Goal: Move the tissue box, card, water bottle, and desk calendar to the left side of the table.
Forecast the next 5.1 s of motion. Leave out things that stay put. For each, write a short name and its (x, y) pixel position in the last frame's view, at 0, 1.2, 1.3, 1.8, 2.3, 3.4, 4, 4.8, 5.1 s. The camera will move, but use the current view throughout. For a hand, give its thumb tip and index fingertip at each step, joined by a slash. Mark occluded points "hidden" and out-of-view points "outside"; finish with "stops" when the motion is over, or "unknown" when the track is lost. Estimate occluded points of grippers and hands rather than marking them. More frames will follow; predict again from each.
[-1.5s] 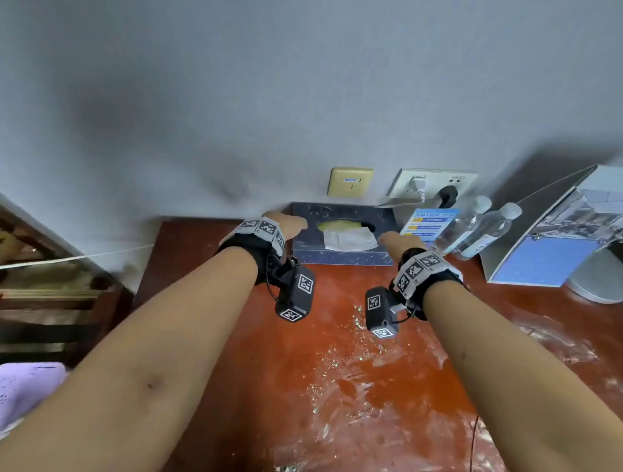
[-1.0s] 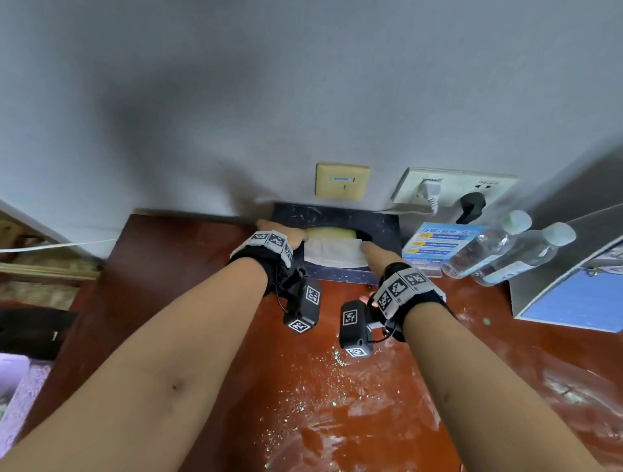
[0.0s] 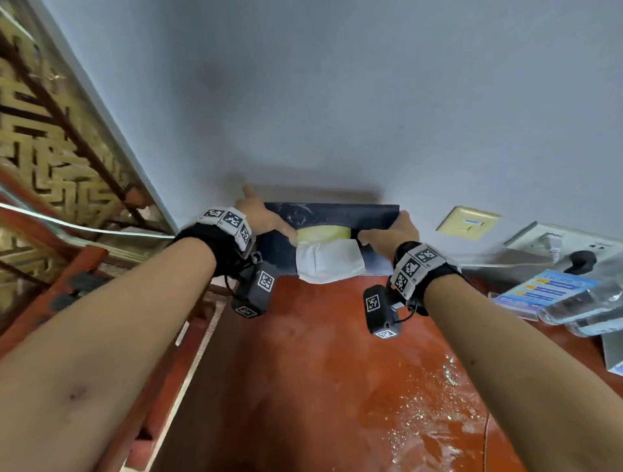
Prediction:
dark blue tissue box: (329, 237) (265, 215) (266, 210) (269, 206) (260, 227) stops
blue card in acrylic stand: (543, 291) (543, 291) (543, 291) (543, 291) (543, 291) (523, 295) (388, 258) (306, 213) (307, 213)
left hand: (300, 238)/(253, 191) (283, 240)/(259, 236) (281, 238)/(257, 235) (278, 235)/(258, 231) (341, 226)/(303, 189) (528, 295)/(529, 268) (393, 237)/(383, 244) (292, 185)/(290, 190) (295, 184)/(287, 186)
right hand: (362, 235)/(391, 222) (337, 230)/(344, 217) (337, 229)/(344, 217) (323, 223)/(331, 212) (388, 243)/(397, 231) (561, 286)/(554, 284) (413, 240)/(408, 236) (324, 195)/(317, 196) (326, 193)/(322, 199)

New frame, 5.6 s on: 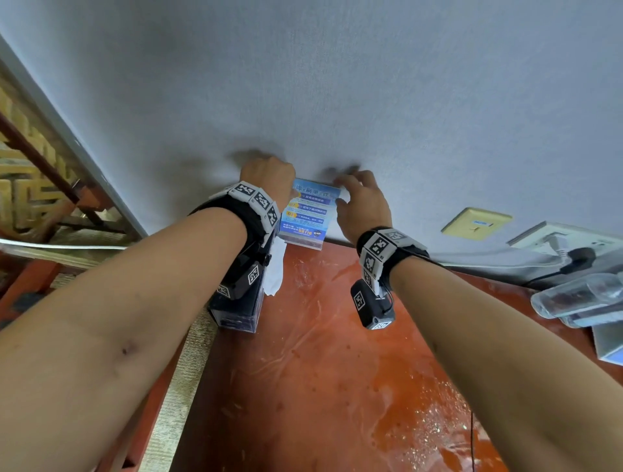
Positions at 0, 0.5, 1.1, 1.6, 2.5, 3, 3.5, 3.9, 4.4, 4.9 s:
blue card in acrylic stand: (309, 213) (317, 201) stops
clear water bottle: (574, 296) (574, 296) (574, 296) (584, 308) (473, 279) (319, 242) (289, 237) (289, 237) (289, 241) (293, 234)
clear water bottle: (596, 315) (596, 315) (596, 315) (609, 303) (562, 297) (373, 257) (317, 246) (319, 241) (319, 244) (321, 232)
left hand: (297, 188)/(278, 186) (416, 216)/(394, 218) (607, 289)/(589, 266) outside (528, 266)/(525, 240) (336, 224)/(328, 210) (298, 210)/(293, 203) (294, 209)/(290, 204) (294, 206)/(294, 203) (291, 204)/(294, 200)
right hand: (344, 200)/(336, 182) (454, 249)/(445, 233) outside outside (597, 279)/(605, 257) (395, 237)/(399, 218) (323, 220)/(330, 202) (324, 215)/(332, 197) (323, 223)/(333, 202) (329, 212)/(334, 192)

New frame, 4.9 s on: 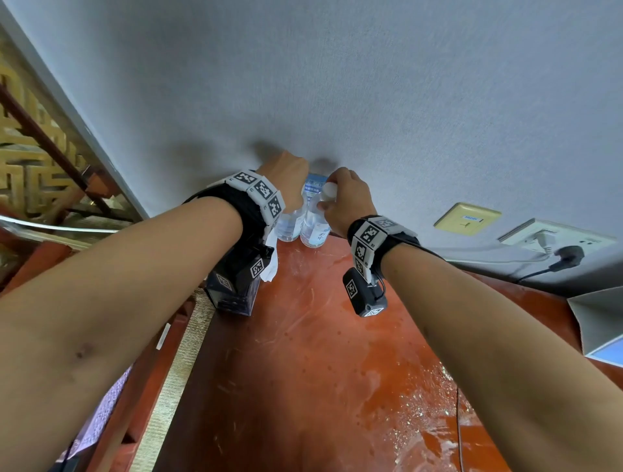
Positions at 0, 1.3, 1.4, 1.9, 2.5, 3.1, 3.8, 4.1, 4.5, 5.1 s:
clear water bottle: (289, 223) (291, 238) (289, 237) (289, 230) (302, 235) stops
clear water bottle: (316, 222) (314, 242) (315, 240) stops
desk calendar: (599, 328) (599, 328) (599, 328) (599, 328) (599, 328) (599, 328) outside outside outside (331, 331)
left hand: (287, 193)/(290, 189) (292, 202)/(297, 200) (291, 201)/(294, 199) (291, 195)/(296, 194) (327, 211)/(332, 182) outside outside outside outside (341, 308)/(329, 282)
right hand: (324, 203)/(330, 183) (317, 213)/(324, 197) (316, 212)/(325, 195) (315, 209)/(326, 191) (363, 227)/(374, 195) outside outside outside outside (376, 234)/(344, 216)

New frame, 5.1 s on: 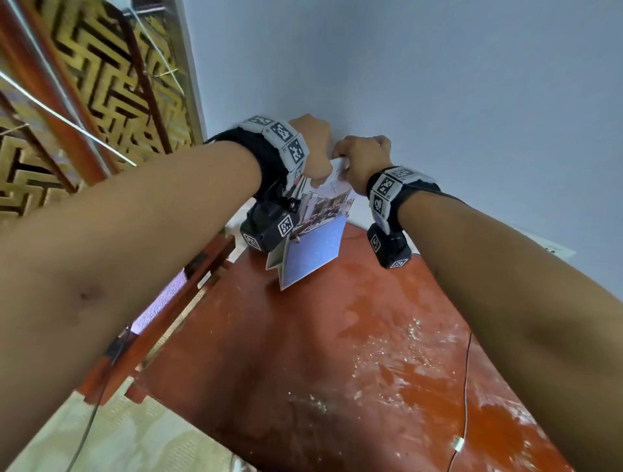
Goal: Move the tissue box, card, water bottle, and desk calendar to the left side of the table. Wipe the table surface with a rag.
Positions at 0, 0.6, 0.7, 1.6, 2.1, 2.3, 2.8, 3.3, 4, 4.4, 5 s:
desk calendar: (316, 226) (296, 221) stops
green rag: hidden hidden hidden hidden hidden hidden (136, 296) (136, 296) (136, 296) (144, 289) (158, 289)
left hand: (318, 184)/(314, 170) (295, 158)/(285, 155) (292, 165)/(285, 159) (300, 183)/(289, 166) (310, 177)/(295, 143) (341, 183)/(337, 158) (371, 283)/(351, 283) (238, 313)/(229, 313) (104, 279)/(89, 282) (124, 277)/(124, 281) (151, 280)/(149, 282)
right hand: (351, 168)/(336, 158) (311, 154)/(303, 149) (308, 154)/(301, 149) (301, 175)/(292, 146) (339, 184)/(324, 147) (358, 208)/(348, 177) (388, 312)/(375, 277) (270, 320)/(265, 317) (130, 283)/(135, 288) (151, 293)/(149, 296) (166, 286)/(169, 278)

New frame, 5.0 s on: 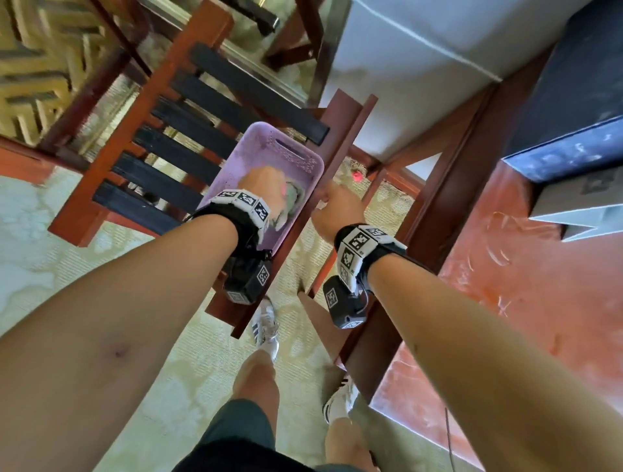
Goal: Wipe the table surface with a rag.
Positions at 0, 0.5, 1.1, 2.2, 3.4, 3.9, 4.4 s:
green rag: (288, 200) (387, 236) (599, 376) (486, 421) (385, 335) (467, 396) (419, 354)
left hand: (294, 196)/(293, 202) (411, 238)/(422, 226) outside (556, 463)/(506, 446) (354, 335)/(327, 321) (387, 337)/(363, 314) (404, 319)/(377, 309)
right hand: (322, 211)/(317, 192) (431, 252)/(431, 233) outside outside (348, 394)/(390, 330) (446, 437)/(492, 381) (403, 391)/(422, 338)

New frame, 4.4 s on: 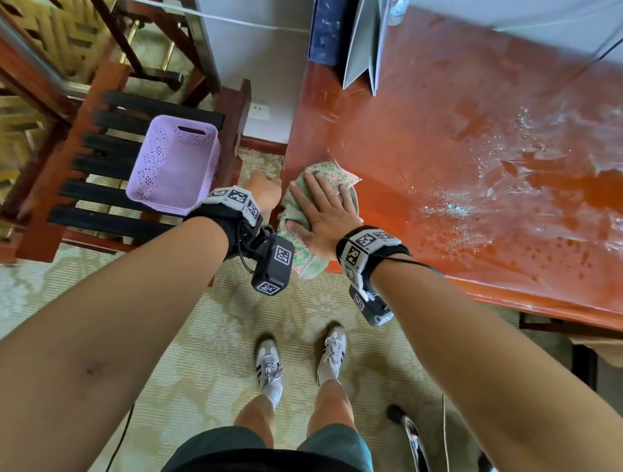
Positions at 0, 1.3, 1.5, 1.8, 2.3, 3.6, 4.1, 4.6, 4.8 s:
green rag: (317, 216) (306, 120) (306, 119) (324, 145) (348, 137) (383, 152) (381, 215) (393, 238) (432, 246)
left hand: (280, 180)/(270, 192) (277, 133)/(279, 152) (274, 136)/(279, 156) (277, 131)/(274, 145) (332, 118)/(321, 100) (354, 127)/(344, 103) (350, 172)/(344, 146) (353, 198)/(345, 166) (360, 202)/(345, 165)
right hand: (288, 220)/(292, 183) (287, 102)/(298, 72) (289, 100)/(300, 70) (301, 140)/(314, 104) (331, 122)/(343, 94) (355, 144)/(379, 106) (349, 208)/(383, 163) (372, 227)/(405, 200) (415, 227)/(456, 210)

